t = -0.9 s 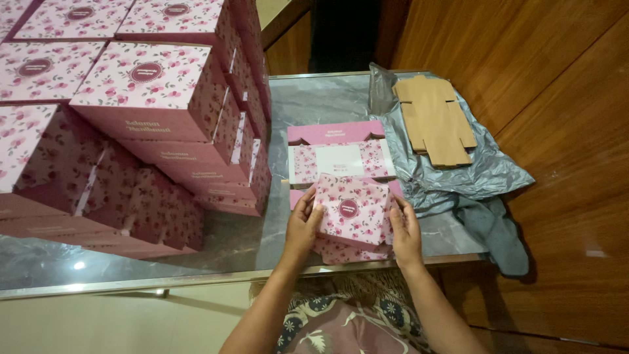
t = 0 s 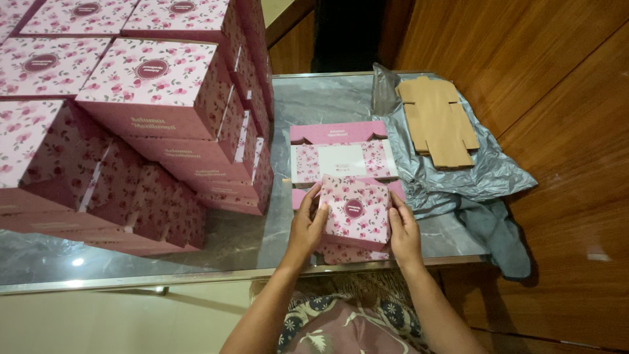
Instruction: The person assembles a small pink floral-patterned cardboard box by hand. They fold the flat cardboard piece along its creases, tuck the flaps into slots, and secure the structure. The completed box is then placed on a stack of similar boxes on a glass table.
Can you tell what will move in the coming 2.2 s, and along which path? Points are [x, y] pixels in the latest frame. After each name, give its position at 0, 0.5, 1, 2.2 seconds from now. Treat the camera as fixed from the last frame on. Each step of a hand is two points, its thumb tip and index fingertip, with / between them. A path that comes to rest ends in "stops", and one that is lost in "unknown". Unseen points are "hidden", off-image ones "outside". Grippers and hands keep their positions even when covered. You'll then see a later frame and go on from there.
small pink floral cardboard box: [355, 212] [358, 213] [361, 215] [366, 225]
left hand: [327, 205]/[321, 183] [328, 205]/[323, 182] [331, 213]/[323, 188] [343, 231]/[319, 185]
right hand: [392, 209]/[391, 194] [396, 208]/[393, 193] [395, 209]/[392, 191] [392, 230]/[404, 200]

